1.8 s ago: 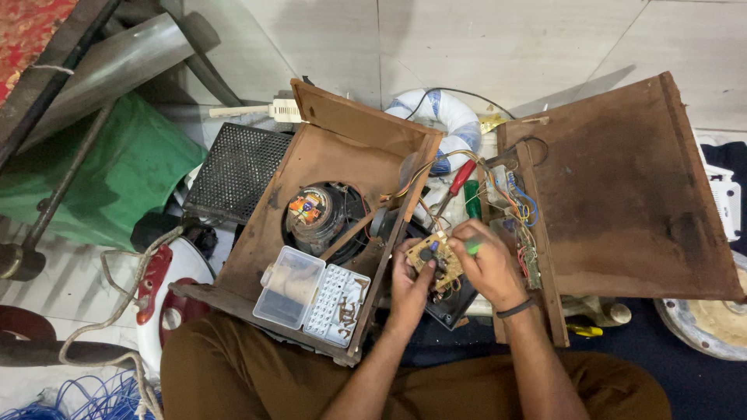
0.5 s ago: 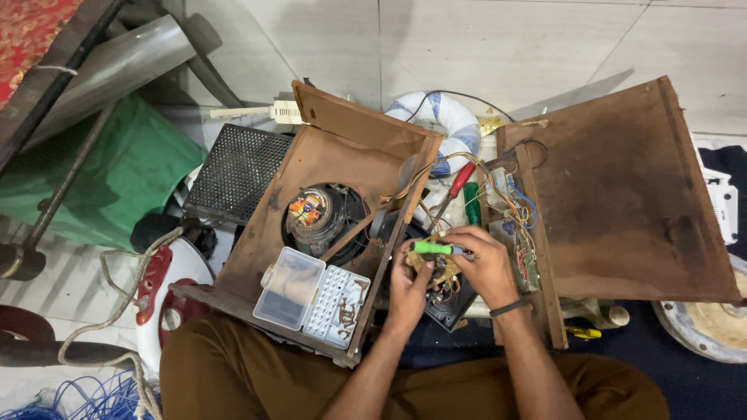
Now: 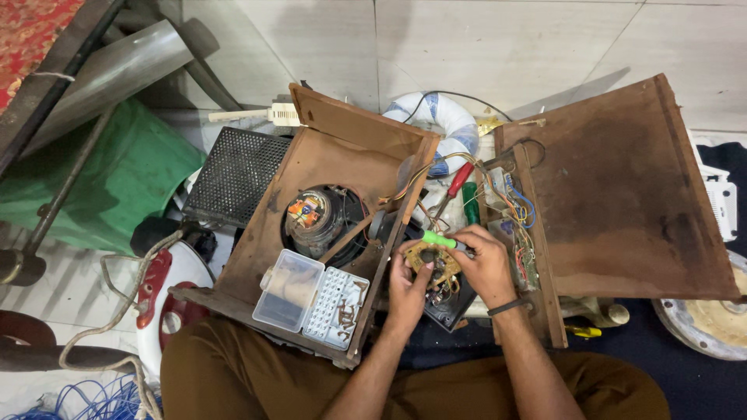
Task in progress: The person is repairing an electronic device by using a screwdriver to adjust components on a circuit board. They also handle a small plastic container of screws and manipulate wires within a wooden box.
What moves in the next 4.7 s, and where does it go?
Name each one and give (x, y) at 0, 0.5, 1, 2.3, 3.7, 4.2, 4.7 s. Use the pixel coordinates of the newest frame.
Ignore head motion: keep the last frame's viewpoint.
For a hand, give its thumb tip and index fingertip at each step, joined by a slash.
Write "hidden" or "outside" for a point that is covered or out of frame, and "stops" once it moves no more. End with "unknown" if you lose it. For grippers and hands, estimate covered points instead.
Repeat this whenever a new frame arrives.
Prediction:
light green screwdriver: (452, 244) (453, 243) (450, 240) (506, 235) (500, 265) (498, 265) (494, 264)
left hand: (431, 263)/(422, 241) (431, 261)/(422, 239) (427, 261)/(414, 233) (424, 259)/(411, 230) (424, 260)/(422, 243) stops
right hand: (448, 247)/(451, 236) (445, 247)/(452, 237) (442, 243)/(449, 234) (473, 229)/(459, 247) (459, 249)/(455, 253) (457, 250)/(454, 250) (453, 251)/(450, 252)

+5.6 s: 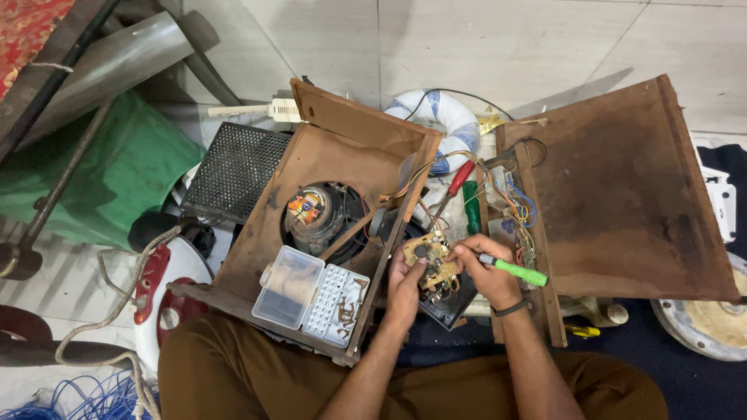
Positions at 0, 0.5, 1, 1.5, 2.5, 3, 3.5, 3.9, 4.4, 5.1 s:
right hand: (457, 248)/(454, 252) (458, 246)/(455, 250) (456, 245)/(453, 247) (460, 243)/(456, 248) (468, 241)/(463, 249) (467, 240)/(461, 248) (462, 242)/(459, 252) (451, 249)/(451, 257) (456, 246)/(453, 250) (463, 243)/(447, 237)

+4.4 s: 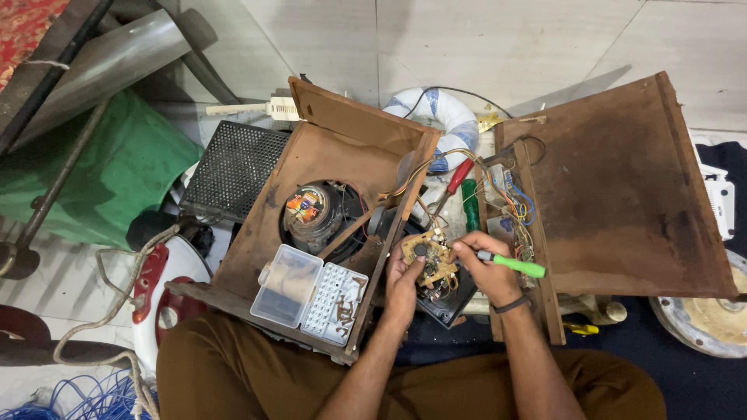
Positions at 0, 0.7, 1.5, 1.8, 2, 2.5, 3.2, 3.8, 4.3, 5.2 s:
light green screwdriver: (497, 259) (497, 262) (502, 260) (500, 261) (501, 260) (501, 252) (501, 256) (492, 264) (492, 255) (481, 271)
right hand: (455, 245)/(453, 250) (462, 243)/(446, 236) (462, 240)/(452, 231) (460, 242)/(449, 234) (459, 244)/(449, 235) (461, 238)/(454, 232) (462, 240)/(453, 233) (451, 246)/(449, 238) (451, 243)/(453, 242) (447, 248)/(451, 235)

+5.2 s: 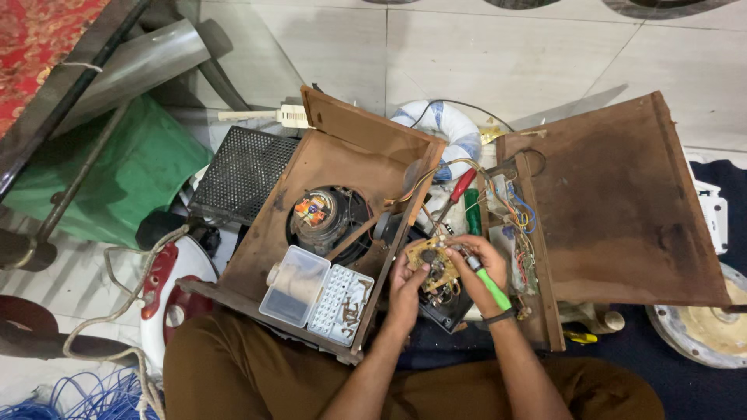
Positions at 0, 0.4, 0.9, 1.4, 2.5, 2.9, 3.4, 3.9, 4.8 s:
light green screwdriver: (482, 274) (483, 275) (484, 274) (478, 276) (509, 244) (496, 234) (490, 239) (485, 244) (457, 275)
right hand: (450, 252)/(454, 239) (448, 253)/(454, 241) (448, 253)/(452, 242) (440, 259)/(442, 247) (472, 244)/(464, 243) (466, 244)/(458, 249) (459, 248)/(458, 255) (457, 252)/(455, 245) (441, 267)/(447, 236)

